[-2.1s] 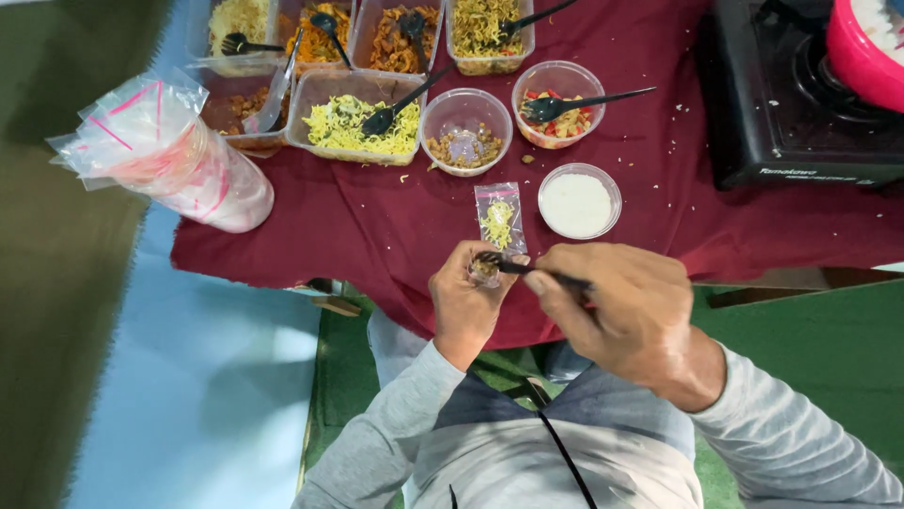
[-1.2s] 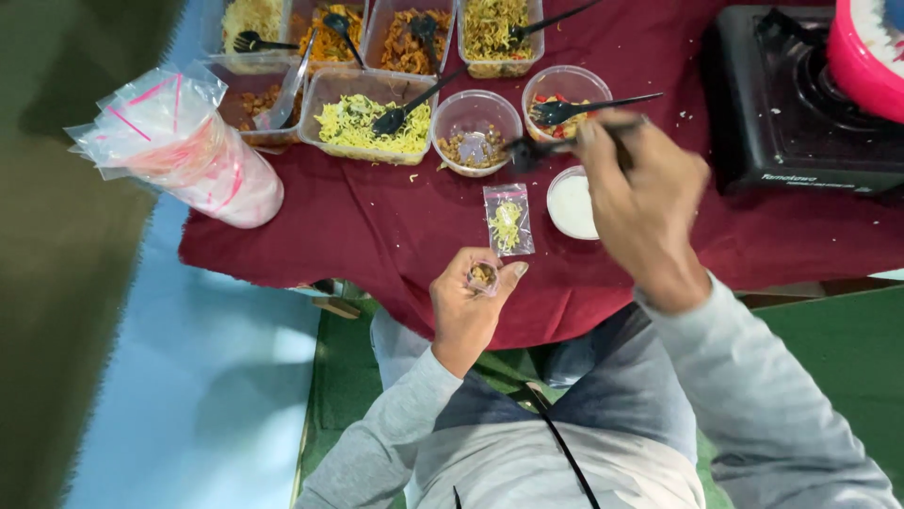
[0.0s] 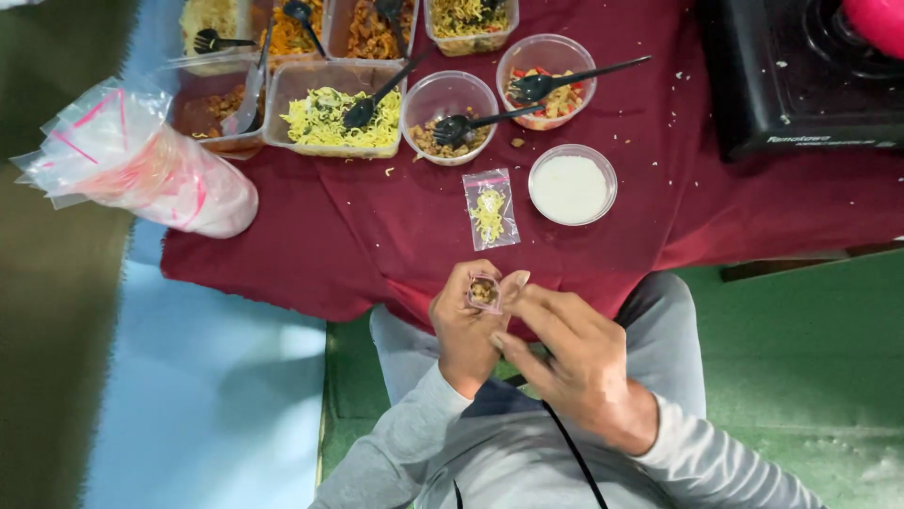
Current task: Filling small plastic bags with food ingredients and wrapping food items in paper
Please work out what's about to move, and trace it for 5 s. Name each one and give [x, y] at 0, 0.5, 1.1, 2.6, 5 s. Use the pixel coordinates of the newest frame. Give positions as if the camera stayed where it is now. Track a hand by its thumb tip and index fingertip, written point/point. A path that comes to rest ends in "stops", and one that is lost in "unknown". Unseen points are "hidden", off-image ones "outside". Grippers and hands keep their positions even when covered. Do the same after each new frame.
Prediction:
small zip bag of brown food: [483, 293] [501, 291] [515, 306] [512, 306] [429, 114]
left hand: [523, 277]/[499, 287] [509, 278]/[508, 271] [529, 338]/[520, 289] [489, 285]/[495, 282] [442, 339]/[419, 334]
right hand: [496, 327]/[509, 303] [518, 308]/[513, 302] [557, 292]/[547, 293] [531, 280]/[520, 287] unknown

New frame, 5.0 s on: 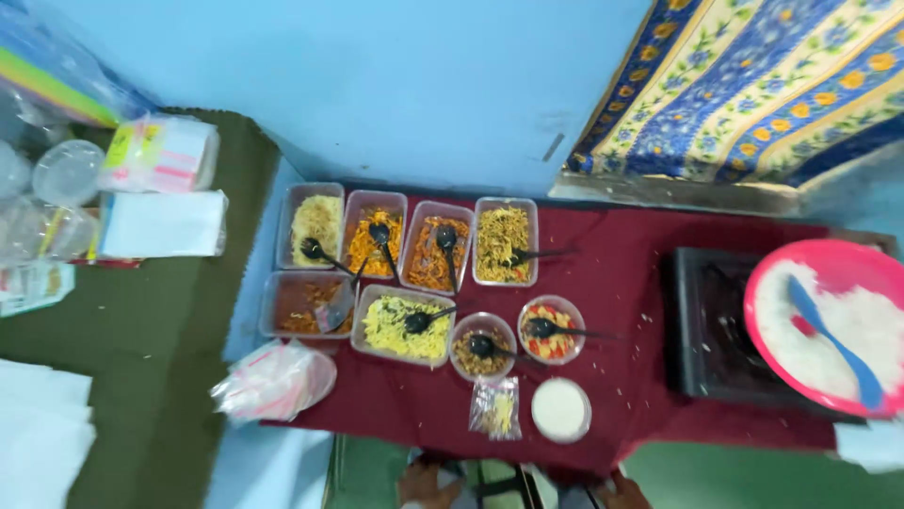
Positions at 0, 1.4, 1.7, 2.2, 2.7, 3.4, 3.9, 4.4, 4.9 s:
small zip bag of brown food: [483, 407] [483, 407] [483, 407] [483, 407] [482, 405] [480, 421] [476, 425] [473, 430] [490, 445]
small zip bag of yellow shreds: [503, 410] [503, 410] [503, 410] [494, 401] [483, 390] [475, 412] [469, 416] [468, 420] [487, 435]
clear round plastic rice cup: [561, 410] [561, 410] [561, 410] [561, 410] [561, 410] [561, 410] [561, 410] [556, 393] [513, 404]
left hand: [457, 469]/[435, 457] [460, 439]/[457, 411] [471, 446]/[453, 402] [467, 443]/[453, 397] [464, 445]/[462, 394] [471, 416]/[466, 396] [462, 411]/[461, 404] [460, 414]/[460, 410] [477, 435]/[477, 429]

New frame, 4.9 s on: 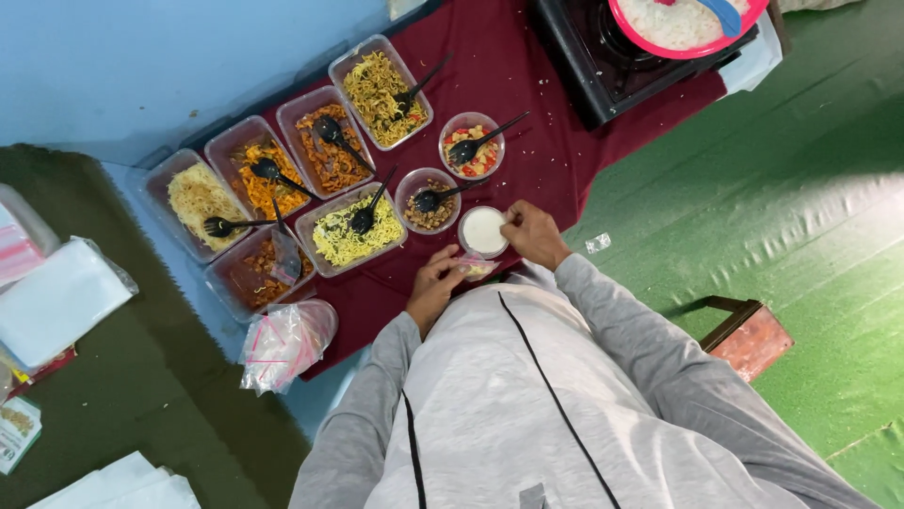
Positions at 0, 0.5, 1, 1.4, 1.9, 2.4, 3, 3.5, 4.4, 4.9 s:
small zip bag of brown food: [475, 269] [468, 274] [469, 279] [462, 280] [434, 290] [395, 340] [364, 421] outside outside outside
small zip bag of yellow shreds: [475, 266] [469, 269] [471, 272] [465, 276] [436, 284] [398, 330] [361, 410] outside outside outside
clear round plastic rice cup: [484, 232] [470, 242] [475, 245] [485, 250] [474, 247] [424, 269] [377, 323] [385, 357] outside outside
left hand: [467, 270]/[465, 266] [460, 262]/[459, 263] [458, 262]/[459, 263] [452, 268]/[454, 268] [424, 289]/[426, 286] [380, 339]/[389, 332] [354, 433]/[356, 426] outside outside outside
right hand: [501, 225]/[504, 217] [474, 213]/[476, 222] [480, 212]/[470, 232] [499, 214]/[470, 227] [486, 208]/[456, 229] [414, 225]/[392, 257] [341, 298]/[351, 330] [340, 340]/[359, 368] outside outside

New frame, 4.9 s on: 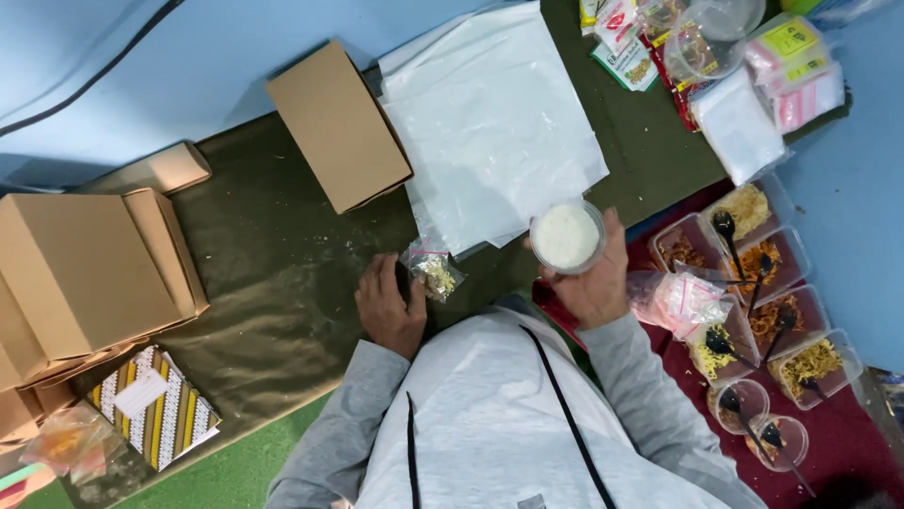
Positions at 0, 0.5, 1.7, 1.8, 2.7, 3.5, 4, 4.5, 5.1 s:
clear round plastic rice cup: [568, 236] [551, 190] [498, 157] [498, 155] [505, 152] stops
bunch of yellow and white seasoning packets: [609, 17] [609, 17] [609, 17] [609, 17] [609, 17] outside outside outside [522, 206]
left hand: [421, 275]/[397, 253] [406, 266]/[393, 251] [403, 256]/[397, 250] [404, 255]/[397, 249] [401, 251]/[398, 244] [394, 250]/[393, 246] [394, 248]/[393, 243] [394, 250]/[392, 244] [475, 258]/[408, 217]
right hand: [609, 207]/[560, 207] [587, 158]/[543, 167] [481, 181]/[485, 132] [482, 178]/[488, 124] [630, 62]/[634, 48] outside outside outside [547, 183]/[538, 172]

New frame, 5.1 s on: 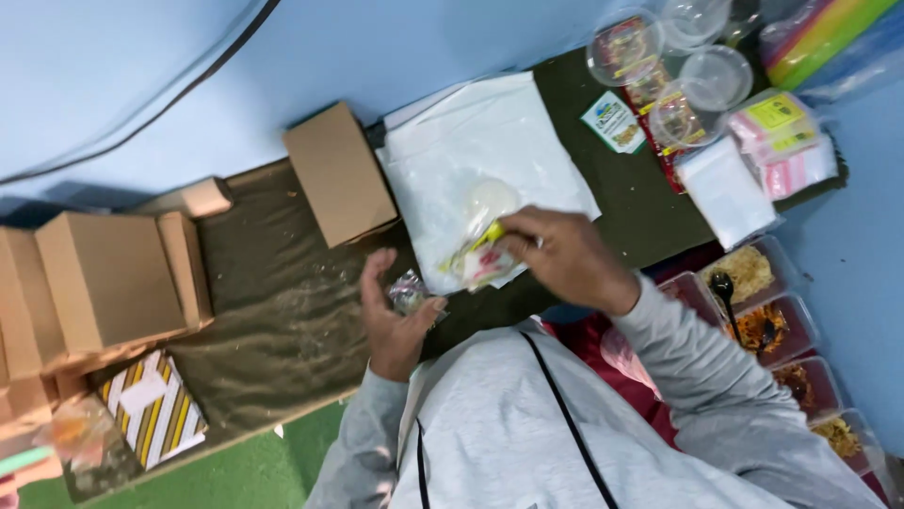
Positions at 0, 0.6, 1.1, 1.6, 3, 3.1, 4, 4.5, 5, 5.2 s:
bunch of yellow and white seasoning packets: [482, 256] [388, 324] [145, 403] [172, 378] [41, 481] [38, 480] [69, 448] [75, 444] stops
left hand: [442, 299]/[387, 258] [406, 337]/[390, 315] [180, 394]/[180, 399] [187, 362]/[188, 379] [95, 506]/[83, 465] outside/[68, 462] outside/[69, 466] outside/[45, 481] unknown
right hand: [503, 237]/[495, 227] [459, 286]/[449, 276] [499, 252]/[492, 245] [494, 266]/[492, 258] [500, 278]/[499, 271] [497, 278]/[497, 270] [507, 251]/[507, 242] [516, 235]/[516, 227] [519, 240]/[524, 235] [518, 237]/[521, 227]

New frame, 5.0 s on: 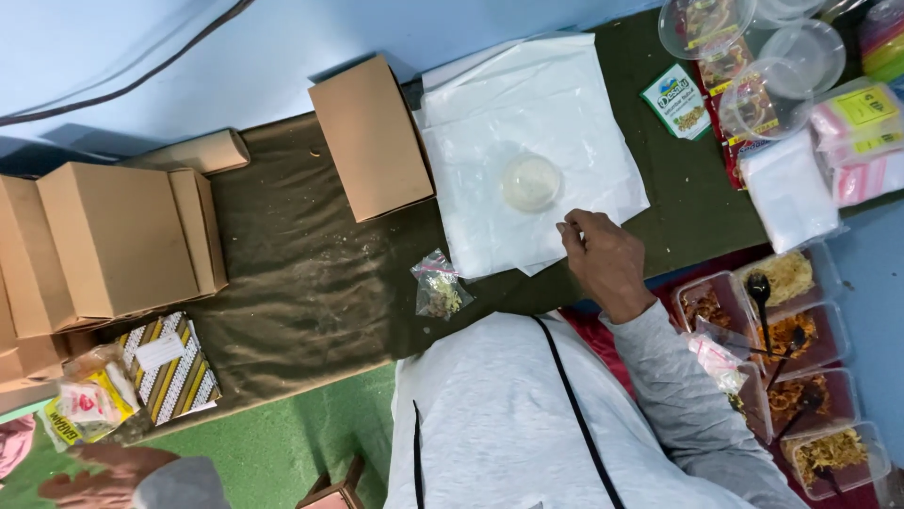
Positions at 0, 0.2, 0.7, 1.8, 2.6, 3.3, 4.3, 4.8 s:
clear round plastic rice cup: [531, 184] [531, 184] [533, 185] [548, 178] [547, 176] [580, 166] [689, 156] [699, 159]
right hand: [563, 229]/[569, 223] [563, 225]/[568, 215] [514, 208]/[533, 154] [527, 204]/[556, 141] [526, 199]/[559, 141] [566, 173]/[620, 131] [695, 154]/[678, 168] [715, 160]/[705, 181]

